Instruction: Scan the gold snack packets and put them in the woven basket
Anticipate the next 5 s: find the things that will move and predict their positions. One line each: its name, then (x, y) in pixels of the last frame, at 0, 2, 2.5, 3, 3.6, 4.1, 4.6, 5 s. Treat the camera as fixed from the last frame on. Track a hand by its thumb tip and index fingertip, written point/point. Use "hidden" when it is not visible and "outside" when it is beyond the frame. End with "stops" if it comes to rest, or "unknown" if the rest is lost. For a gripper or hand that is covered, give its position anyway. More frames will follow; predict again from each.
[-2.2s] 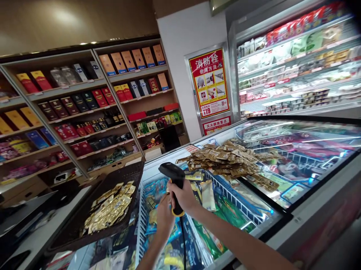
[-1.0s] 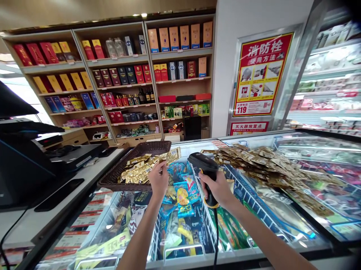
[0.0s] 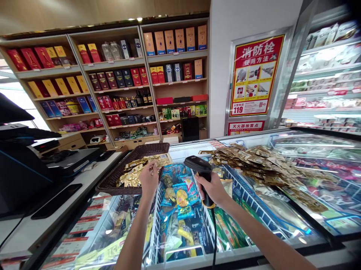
black handheld barcode scanner: (202, 171) (198, 164) (202, 162) (202, 166) (200, 171) (195, 176) (191, 180) (191, 181)
gold snack packet: hidden hidden hidden hidden (181, 173) (166, 161) (162, 160) (164, 159)
left hand: (155, 165)/(157, 162) (216, 166)/(221, 167) unknown
right hand: (193, 176)/(200, 187) (194, 170)/(193, 172) (194, 166)/(197, 175) (193, 171)/(197, 178) (191, 177)/(195, 184) (188, 184)/(191, 190) (184, 189)/(190, 199) (184, 190)/(190, 201)

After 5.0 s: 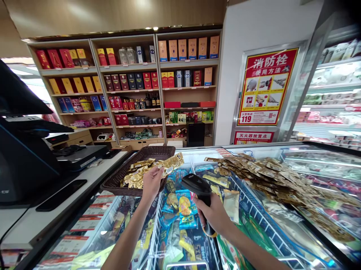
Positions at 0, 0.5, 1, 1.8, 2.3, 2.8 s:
black handheld barcode scanner: (199, 188) (199, 186) (213, 170) (225, 126) (234, 124) (249, 121)
gold snack packet: (171, 162) (147, 171) hidden hidden hidden hidden
left hand: (165, 168)/(162, 176) (143, 168)/(137, 165) (165, 171)/(165, 169) unknown
right hand: (191, 197)/(197, 210) (192, 196)/(195, 204) (207, 173)/(209, 180) (218, 135)/(223, 142) (228, 131)/(233, 138) (240, 123)/(242, 135)

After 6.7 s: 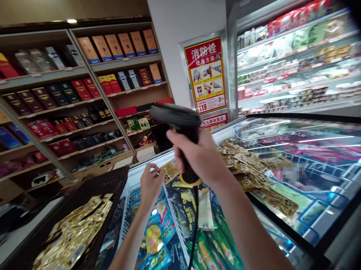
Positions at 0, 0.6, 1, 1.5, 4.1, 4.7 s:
black handheld barcode scanner: (182, 127) (152, 154) (145, 160) (144, 160) (153, 144) (137, 163)
gold snack packet: (169, 171) (121, 163) (111, 161) (111, 161) hidden hidden
left hand: (159, 167)/(150, 169) (109, 163)/(105, 163) (98, 163)/(94, 163) (97, 162)/(95, 163) unknown
right hand: (160, 135)/(172, 152) (135, 165)/(151, 181) (131, 172)/(148, 190) (131, 172)/(149, 187) (137, 159)/(150, 166) (122, 177)/(137, 187)

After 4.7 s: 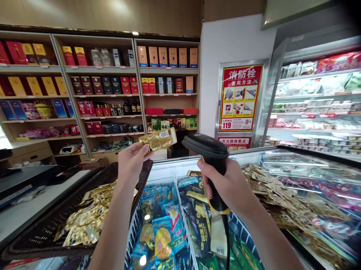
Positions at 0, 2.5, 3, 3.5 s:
black handheld barcode scanner: (210, 154) (221, 139) (227, 135) (245, 136)
gold snack packet: hidden hidden (237, 177) (187, 157)
left hand: (155, 144)/(149, 147) (240, 191)/(246, 192) (239, 167)/(236, 169) (184, 162)/(175, 151)
right hand: (196, 162)/(203, 175) (211, 153)/(218, 164) (220, 148)/(221, 162) (230, 142)/(231, 156)

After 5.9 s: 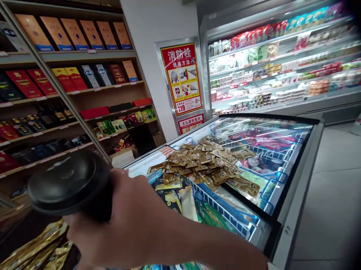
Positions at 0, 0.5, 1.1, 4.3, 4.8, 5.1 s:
black handheld barcode scanner: hidden hidden (127, 153) hidden hidden (102, 167)
gold snack packet: hidden (171, 177) (100, 163) hidden hidden hidden

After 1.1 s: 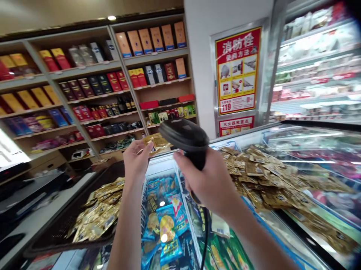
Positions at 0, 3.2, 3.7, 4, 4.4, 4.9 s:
black handheld barcode scanner: (188, 141) hidden hidden (168, 147) (184, 148) (182, 150)

